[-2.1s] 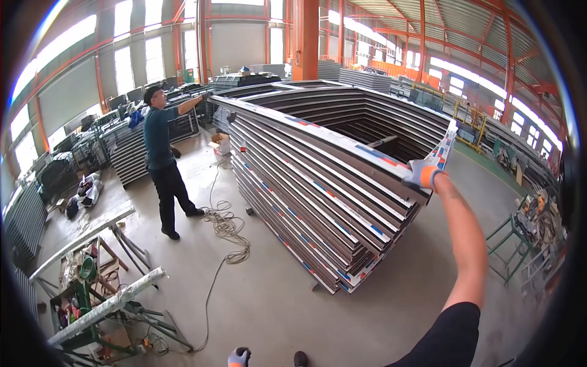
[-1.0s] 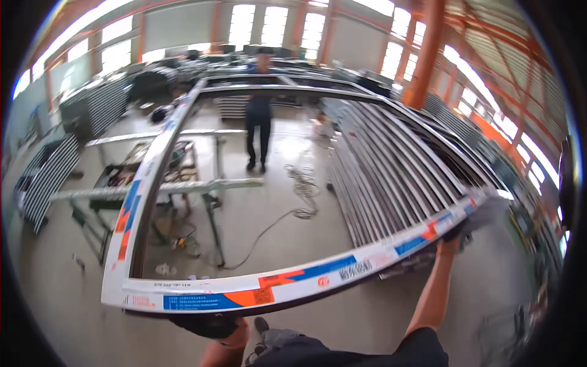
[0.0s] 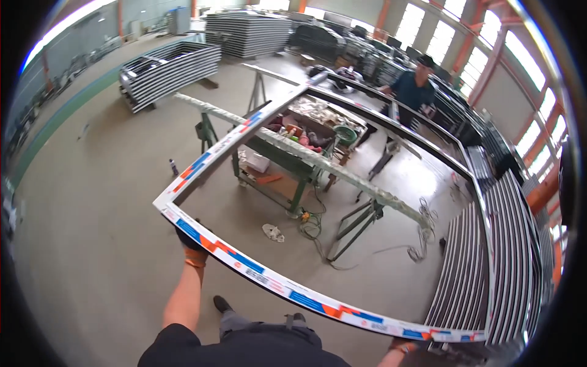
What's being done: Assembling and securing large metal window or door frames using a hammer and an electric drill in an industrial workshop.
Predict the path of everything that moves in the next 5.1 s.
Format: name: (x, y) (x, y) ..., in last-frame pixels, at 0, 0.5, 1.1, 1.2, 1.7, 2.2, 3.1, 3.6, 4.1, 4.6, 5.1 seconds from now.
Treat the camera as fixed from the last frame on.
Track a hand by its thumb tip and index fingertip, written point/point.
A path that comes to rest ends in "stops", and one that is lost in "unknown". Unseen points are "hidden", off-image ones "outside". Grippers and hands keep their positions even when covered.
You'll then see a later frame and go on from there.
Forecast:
large window frame with dividers and printed protective tape: (349, 188) (302, 151) (287, 152) (289, 151) (299, 169) (326, 199) (308, 164) stops
left hand: (186, 223)/(197, 218) (150, 187)/(166, 188) (159, 178)/(161, 183) (161, 178)/(162, 184) (157, 177)/(152, 180) (267, 272)/(272, 262) (379, 275)/(378, 264) (386, 270)/(383, 263) (414, 229)/(404, 230) (417, 227)/(410, 228) (411, 176)/(407, 169)
right hand: (430, 332)/(427, 322) (306, 291)/(296, 281) (249, 263)/(241, 261) (250, 265)/(244, 264) (218, 354)/(215, 355) outside outside (449, 337)/(445, 338) (440, 299)/(438, 300) (456, 245)/(455, 247) (440, 194)/(439, 195)

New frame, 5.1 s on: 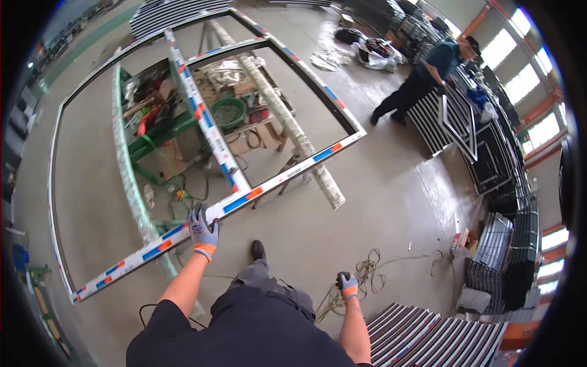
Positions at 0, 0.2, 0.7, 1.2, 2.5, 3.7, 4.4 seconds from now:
small brown window sash frame: (459, 124) (459, 124) (459, 124) (459, 124) (297, 71) (272, 78) (267, 86)
left hand: (215, 222)/(202, 207) (227, 203)/(217, 190) (216, 201)/(203, 192) (245, 203)/(230, 197) (222, 197)/(214, 199) (228, 189)/(224, 194) (228, 190)/(223, 194)
right hand: (341, 274)/(340, 274) (336, 282)/(335, 286) (366, 243)/(364, 247) (421, 206)/(411, 208) (333, 145)/(336, 146) (336, 141)/(333, 143) (334, 141)/(331, 144)

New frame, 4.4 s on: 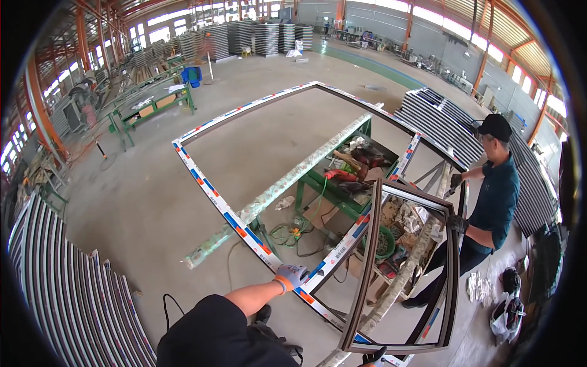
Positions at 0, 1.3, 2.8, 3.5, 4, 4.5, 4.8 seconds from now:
small brown window sash frame: (405, 266) (407, 280) stops
right hand: (386, 348)/(383, 346) (377, 351)/(377, 353) (325, 366)/outside stops

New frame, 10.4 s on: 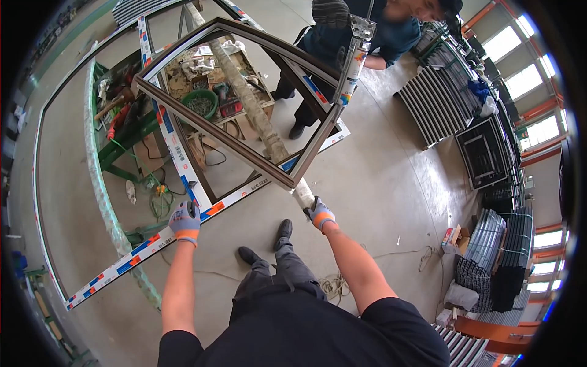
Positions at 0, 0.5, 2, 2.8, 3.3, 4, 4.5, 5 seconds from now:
small brown window sash frame: (243, 96) (243, 96) (254, 96) (239, 86) (214, 86) (306, 39) (317, 58) (277, 76)
left hand: (195, 205)/(188, 204) (195, 207)/(188, 204) (207, 165)/(226, 153) (195, 142)/(211, 128) (154, 122)/(169, 109) outside (381, 2)/outside (270, 133)/(267, 124)

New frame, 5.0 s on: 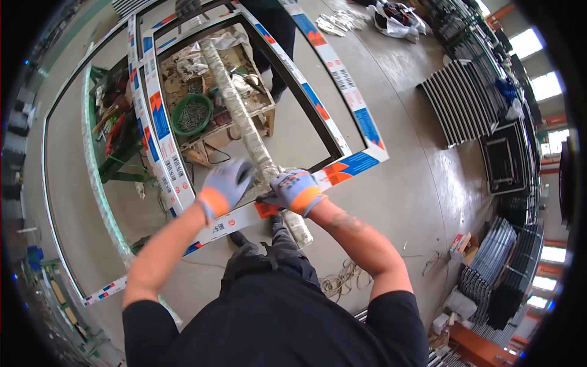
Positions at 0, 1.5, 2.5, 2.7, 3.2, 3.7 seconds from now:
small brown window sash frame: (257, 106) (233, 121) (224, 138) (225, 125) (223, 117) (217, 112)
hammer with yellow head: hidden hidden hidden (241, 94) (252, 88) (245, 77)
left hand: (251, 175)/(249, 161) (228, 217)/(218, 207) (235, 194)/(232, 200) (235, 193)/(231, 197) (240, 214)/(233, 213) (242, 213)/(237, 216)
right hand: (265, 201)/(280, 190) (246, 200)/(257, 191) (255, 177)/(265, 176) (254, 178)/(266, 177) (265, 100)/(269, 96) (261, 85)/(265, 84)

